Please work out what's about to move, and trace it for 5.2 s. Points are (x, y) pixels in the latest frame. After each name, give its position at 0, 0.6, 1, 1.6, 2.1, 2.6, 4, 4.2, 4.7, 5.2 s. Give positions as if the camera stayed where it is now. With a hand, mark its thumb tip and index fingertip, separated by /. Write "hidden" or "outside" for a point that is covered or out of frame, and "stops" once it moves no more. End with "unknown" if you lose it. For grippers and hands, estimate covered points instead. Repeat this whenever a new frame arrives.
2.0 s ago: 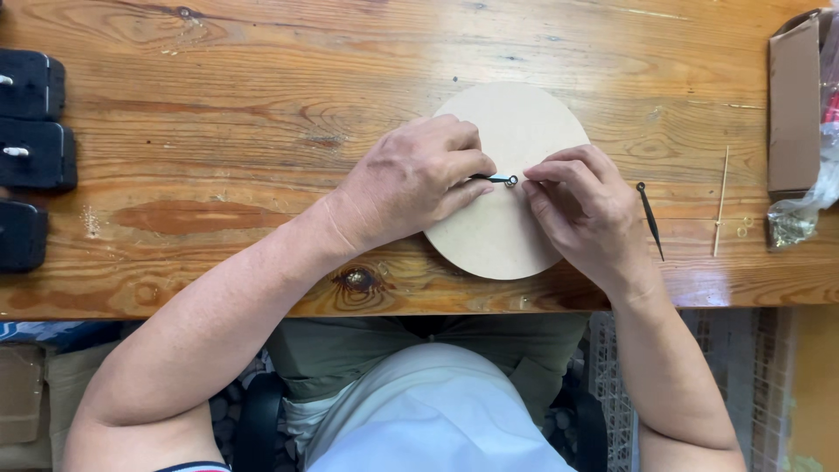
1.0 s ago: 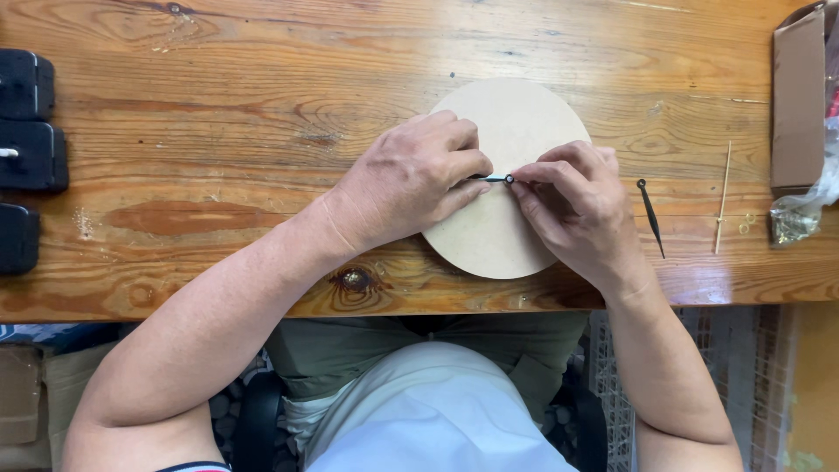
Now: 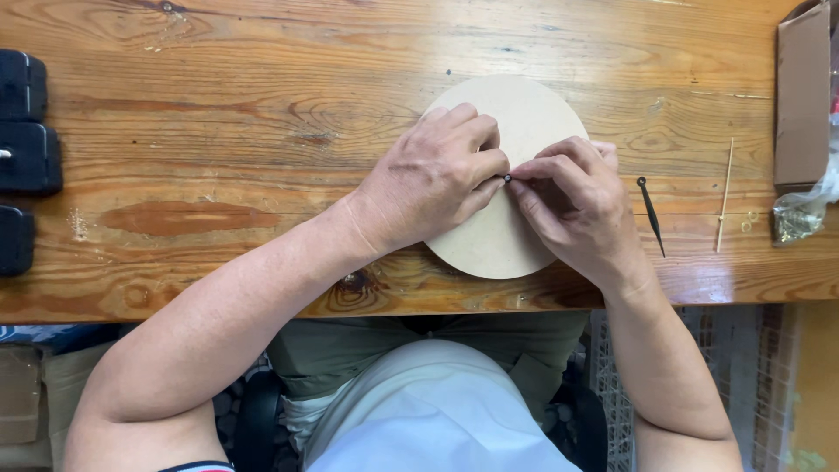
right hand: (515, 180)/(515, 173) (516, 182)/(518, 174) (515, 182)/(517, 177) (514, 183)/(517, 175) (515, 182)/(518, 174) (514, 183)/(518, 178) (518, 187)/(526, 193) stops

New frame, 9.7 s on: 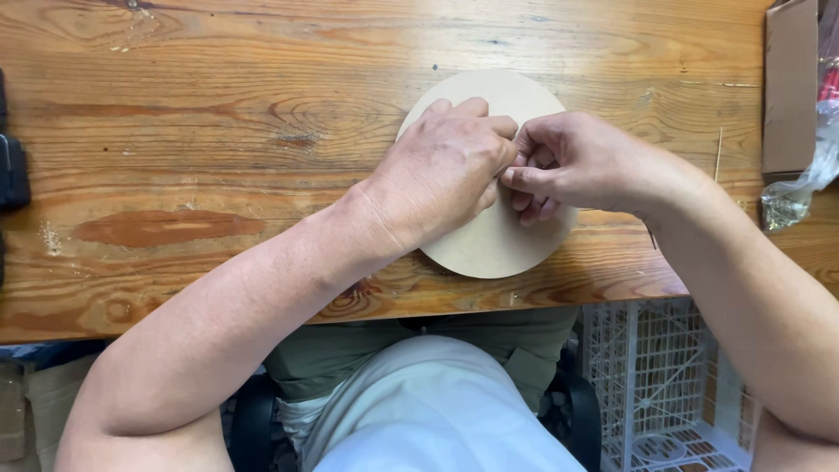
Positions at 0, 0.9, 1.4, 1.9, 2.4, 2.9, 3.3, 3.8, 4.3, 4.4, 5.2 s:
left hand: (494, 177)/(490, 186) (483, 175)/(484, 175) (487, 173)/(481, 177) (494, 169)/(488, 179) (495, 171)/(485, 180) (483, 174)/(488, 179) (483, 175)/(491, 173) (508, 158)/(497, 173) (478, 171)/(490, 165) (477, 171)/(491, 164) (482, 173)/(479, 171)
right hand: (503, 183)/(509, 184) (504, 176)/(507, 182) (505, 179)/(509, 185) (500, 181)/(507, 187) (500, 180)/(508, 185) (503, 179)/(510, 183) (503, 179)/(510, 183) (499, 178)/(498, 185) (500, 176)/(504, 183) (500, 177)/(505, 183) (521, 181)/(521, 168)

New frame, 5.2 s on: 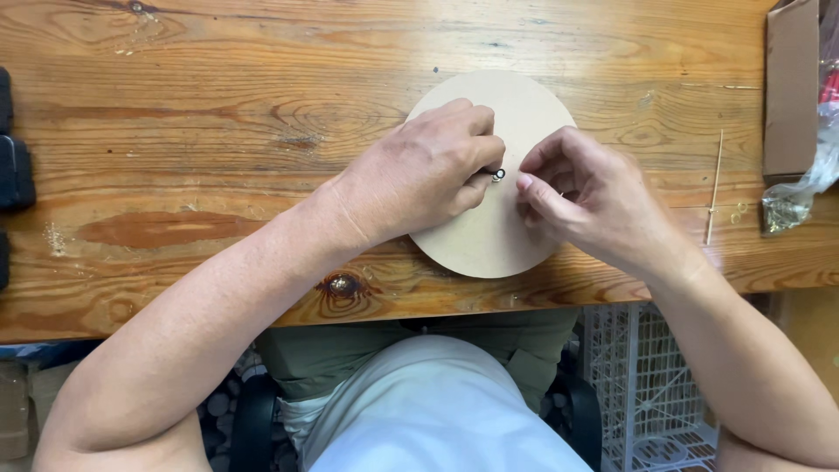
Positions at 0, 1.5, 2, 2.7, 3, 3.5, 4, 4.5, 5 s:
short black clock hand: (494, 172) hidden (535, 181) (522, 195) (506, 219) (489, 218) stops
round wooden clock face: (493, 174) (493, 174) (493, 174) (481, 195) (469, 212) stops
left hand: (482, 175)/(479, 173) (517, 148)/(515, 159) (476, 125)/(445, 88) (444, 162)/(416, 129) (433, 182)/(404, 141) (457, 207)/(442, 216) (459, 214)/(448, 220) (459, 212)/(455, 220) (452, 219)/(456, 217)
right hand: (521, 183)/(520, 170) (522, 170)/(533, 147) (524, 181)/(523, 169) (512, 196)/(509, 185) (498, 222)/(493, 209) (486, 220)/(482, 214) (485, 221)/(481, 215) (483, 222)/(478, 214) (488, 220)/(487, 216)

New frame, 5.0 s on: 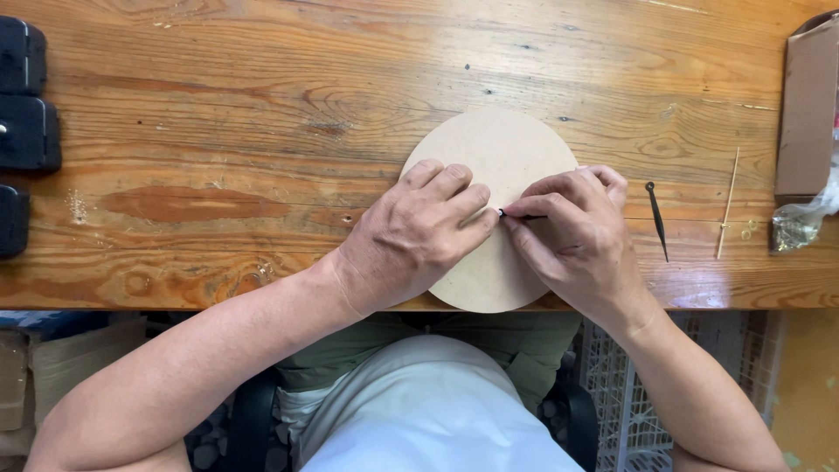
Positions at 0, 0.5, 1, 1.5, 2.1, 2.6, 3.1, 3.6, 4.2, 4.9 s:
left hand: (478, 213)/(481, 212) (479, 222)/(482, 218) (476, 225)/(480, 214) (476, 228)/(485, 214) (475, 229)/(481, 224) (480, 216)/(484, 218) (478, 218)/(484, 216) (479, 221)/(479, 219) (475, 223)/(477, 223) (482, 240)/(486, 219)
right hand: (509, 218)/(509, 214) (506, 217)/(508, 217) (508, 212)/(506, 215) (508, 216)/(502, 216) (510, 217)/(507, 217) (513, 218)/(508, 214) (509, 208)/(516, 212) (511, 209)/(533, 211) (515, 208)/(520, 212) (516, 206)/(517, 210)

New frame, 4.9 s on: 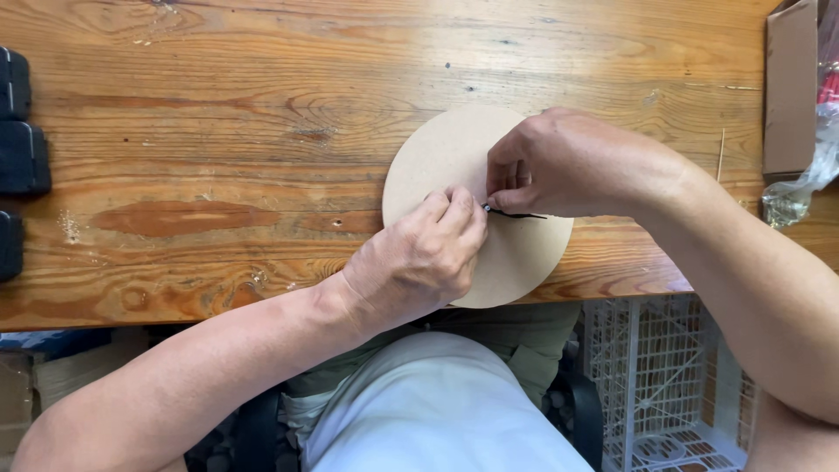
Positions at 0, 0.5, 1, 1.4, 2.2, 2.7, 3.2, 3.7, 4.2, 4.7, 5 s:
left hand: (468, 236)/(472, 215) (467, 234)/(471, 216) (461, 228)/(472, 212) (462, 230)/(472, 214) (463, 228)/(470, 213) (468, 208)/(471, 210) (483, 210)/(476, 203) (480, 210)/(470, 211) (479, 211)/(469, 212) (484, 211)/(471, 213) (488, 206)/(469, 217)
right hand: (502, 200)/(503, 204) (502, 199)/(501, 203) (502, 196)/(502, 206) (501, 201)/(502, 207) (489, 219)/(496, 205) (509, 228)/(520, 208) (507, 227)/(518, 213) (508, 228)/(518, 221) (508, 228)/(520, 214) (509, 229)/(521, 213) (514, 233)/(526, 217)

